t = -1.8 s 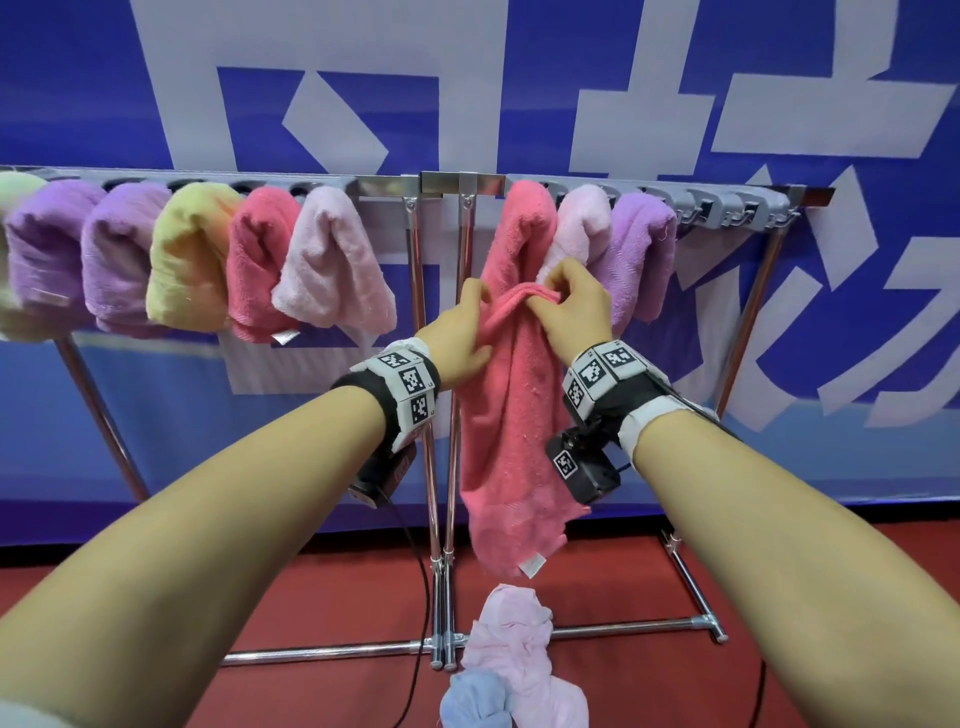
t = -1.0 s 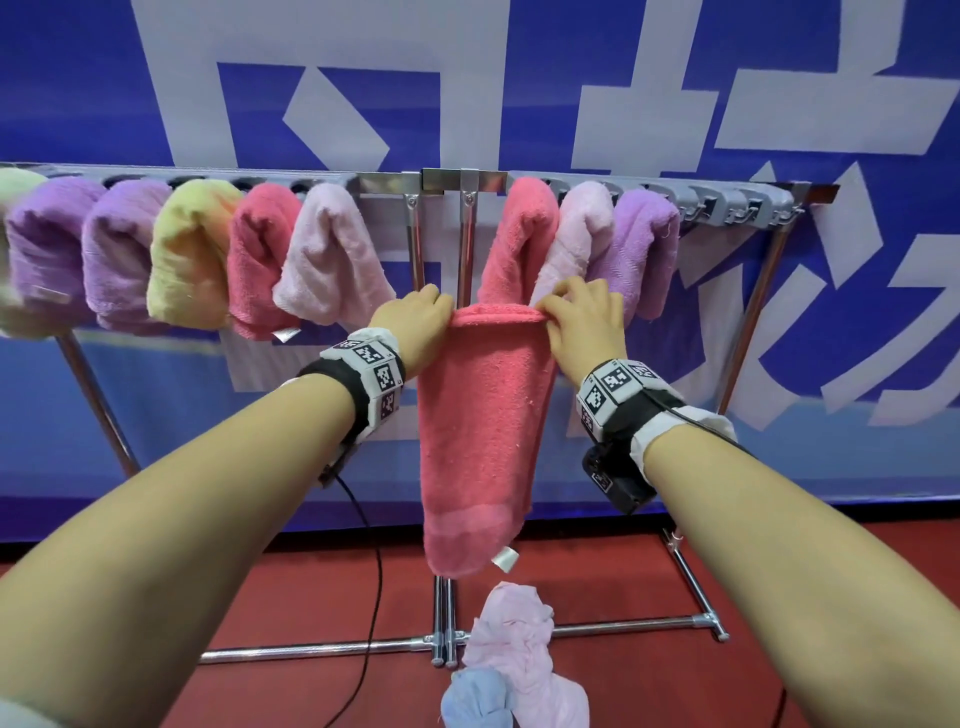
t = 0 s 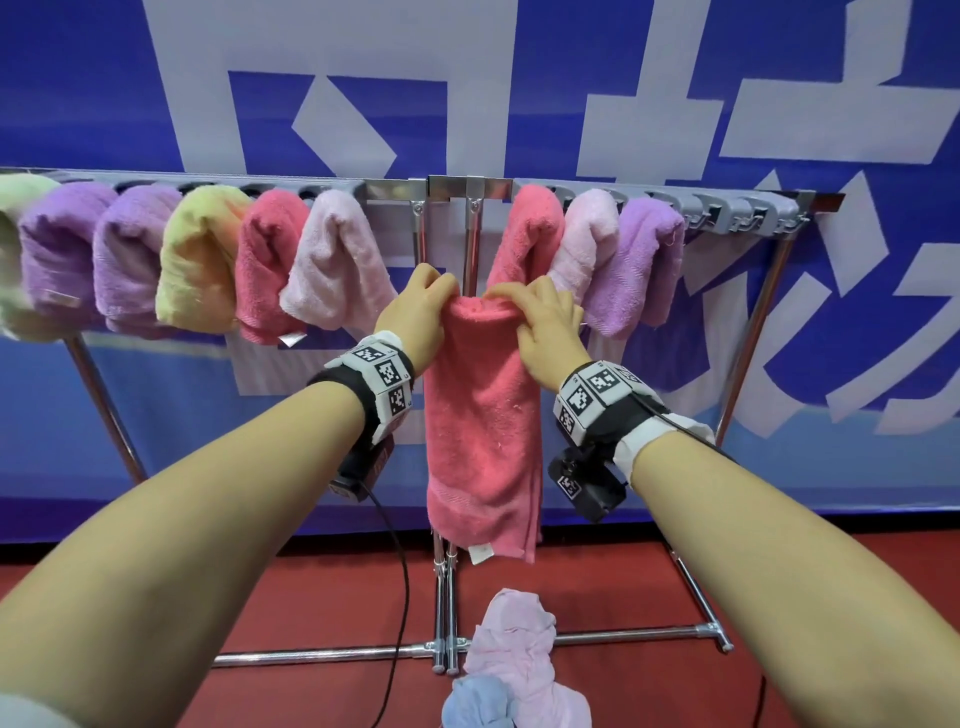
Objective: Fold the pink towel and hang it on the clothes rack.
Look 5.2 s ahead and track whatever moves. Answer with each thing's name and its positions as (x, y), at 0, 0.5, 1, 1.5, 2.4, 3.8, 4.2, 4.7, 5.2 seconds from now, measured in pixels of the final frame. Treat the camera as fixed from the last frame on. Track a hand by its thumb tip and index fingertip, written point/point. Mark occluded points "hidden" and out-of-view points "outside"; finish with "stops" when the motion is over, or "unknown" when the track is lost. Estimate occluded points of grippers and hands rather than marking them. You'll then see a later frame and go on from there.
coral pink towel: (483, 423) (470, 408) (498, 432) (495, 430) (517, 405) (498, 401) (559, 332) (646, 346) (711, 275)
left hand: (434, 310)/(450, 299) (455, 317)/(467, 310) (493, 304)/(492, 284) (479, 339)/(493, 303) (489, 327)/(483, 324) (497, 316)/(496, 325) (521, 325)/(533, 286) (661, 277)/(671, 259) (739, 212)/(750, 198)
right hand: (532, 330)/(487, 296) (505, 335)/(473, 341) (508, 329)/(509, 294) (507, 338)/(502, 302) (552, 284)/(546, 257) (526, 330)/(522, 313) (587, 326)/(574, 304) (704, 289)/(709, 239) (759, 216)/(751, 196)

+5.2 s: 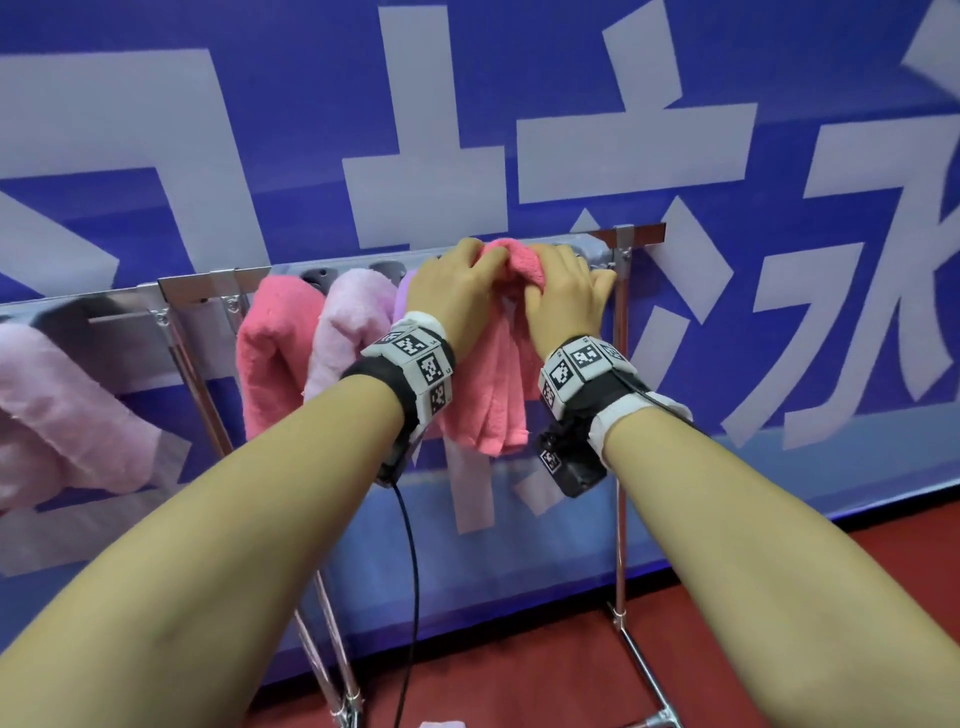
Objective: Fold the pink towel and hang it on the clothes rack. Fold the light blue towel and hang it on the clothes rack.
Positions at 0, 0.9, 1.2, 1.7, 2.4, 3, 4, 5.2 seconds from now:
coral pink towel: (495, 357) (497, 334) (486, 346) (487, 345) (493, 346) (490, 351) (489, 343) (489, 343)
left hand: (495, 283)/(509, 263) (485, 261)/(487, 272) (481, 275)/(484, 277) (487, 270)/(498, 253) (471, 310)/(468, 281) (467, 321)/(468, 279) (379, 480)/(376, 461) outside
right hand: (535, 278)/(525, 255) (535, 305)/(525, 263) (499, 303)/(504, 252) (529, 293)/(518, 259) (516, 319)/(504, 277) (523, 337)/(509, 296) (447, 470)/(438, 458) outside

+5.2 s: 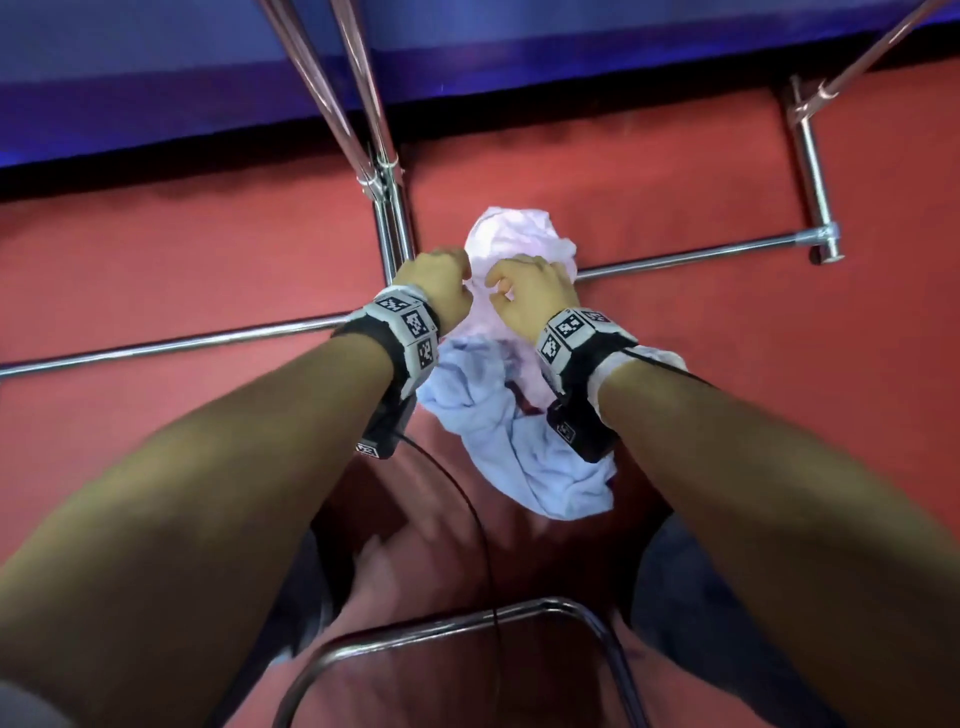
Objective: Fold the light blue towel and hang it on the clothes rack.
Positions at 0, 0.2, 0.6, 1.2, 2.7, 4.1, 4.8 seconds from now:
light blue towel: (510, 432) (510, 432) (491, 411) (533, 436) hidden hidden hidden
left hand: (458, 285)/(466, 271) (447, 308)/(457, 295) (458, 318)/(453, 305) outside unknown
right hand: (500, 286)/(488, 278) (469, 337)/(471, 319) (481, 301)/(474, 287) outside unknown

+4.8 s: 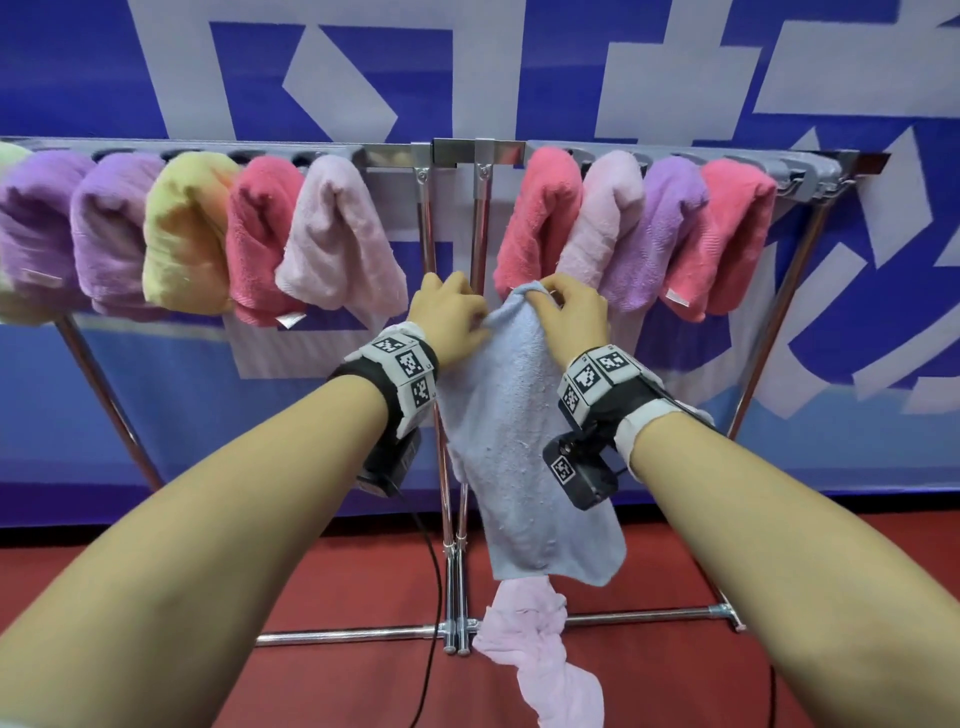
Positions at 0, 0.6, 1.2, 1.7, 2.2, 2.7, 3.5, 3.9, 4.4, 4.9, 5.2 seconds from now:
light blue towel: (518, 443) (497, 432) (493, 418) (491, 413) (488, 410) (477, 434) (487, 431) (476, 433) (490, 437) (511, 442) (508, 429)
left hand: (490, 328)/(479, 321) (497, 306)/(491, 303) (461, 306)/(480, 314) (484, 286)/(476, 308) (478, 245)/(463, 272) (504, 341)/(468, 300) (499, 274)/(483, 301) (487, 266)/(472, 292) (462, 313)/(470, 290) (497, 288)/(510, 280) (504, 303)/(498, 304)
right hand: (528, 283)/(528, 294) (540, 313)/(512, 294) (541, 288)/(528, 295) (541, 298)/(536, 288) (500, 324)/(511, 341) (558, 296)/(542, 290) (530, 311)/(545, 344) (502, 313)/(507, 324) (572, 282)/(565, 284) (489, 321)/(501, 329) (524, 288)/(531, 305)

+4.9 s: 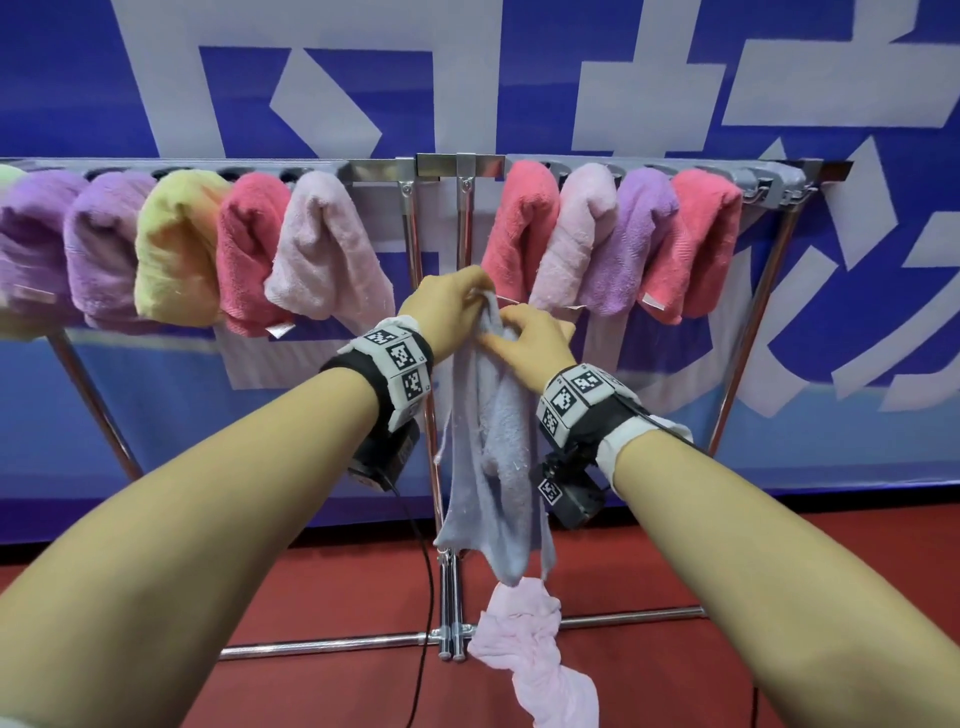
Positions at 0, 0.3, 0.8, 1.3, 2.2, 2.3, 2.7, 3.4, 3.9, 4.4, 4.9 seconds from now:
light blue towel: (494, 443) (490, 430) (503, 438) (479, 431) (489, 419) (490, 419) (493, 413) (496, 418) (500, 419) (484, 431) (503, 432)
left hand: (476, 295)/(489, 287) (484, 310)/(478, 310) (449, 294)/(450, 276) (400, 298)/(406, 284) (395, 315)/(402, 293) (396, 313)/(401, 299) (379, 312)/(387, 295) (376, 323)/(383, 297) (375, 313)/(387, 292) (454, 297)/(476, 299) (502, 285)/(488, 252)
right hand: (469, 327)/(482, 334) (502, 295)/(510, 311) (571, 309)/(557, 300) (590, 295)/(574, 291) (613, 302)/(604, 293) (612, 311)/(609, 300) (618, 313)/(613, 298) (625, 324)/(617, 313) (629, 323)/(608, 308) (530, 315)/(515, 310) (525, 307)/(507, 262)

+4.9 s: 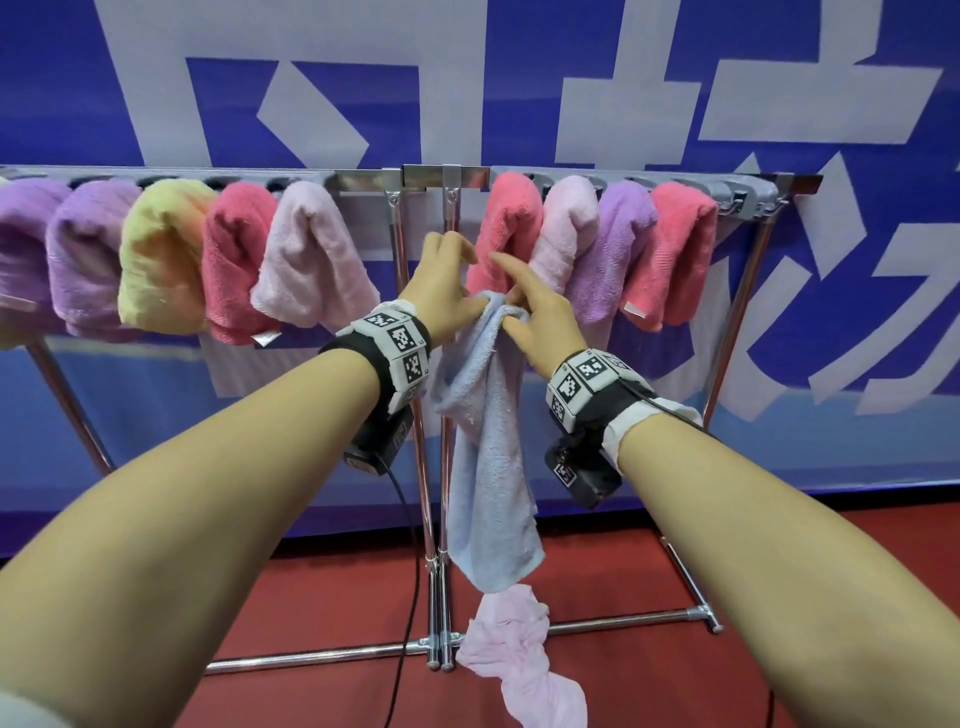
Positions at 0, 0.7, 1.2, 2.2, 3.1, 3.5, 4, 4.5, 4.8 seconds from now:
light blue towel: (487, 438) (489, 422) (470, 429) (466, 428) (459, 437) (462, 444) (472, 426) (473, 439) (471, 423)
left hand: (487, 294)/(473, 262) (465, 332)/(459, 327) (451, 320)/(447, 314) (459, 335)/(420, 316) (441, 312)/(428, 305) (415, 322)/(427, 317) (444, 314)/(457, 308) (477, 320)/(480, 322) (469, 326)/(468, 323)
right hand: (508, 315)/(491, 271) (522, 303)/(525, 298) (533, 343)/(530, 327) (538, 330)/(515, 312) (497, 328)/(520, 333) (508, 344)/(483, 331) (488, 334)/(459, 335) (493, 316)/(496, 300) (490, 327)/(498, 313)

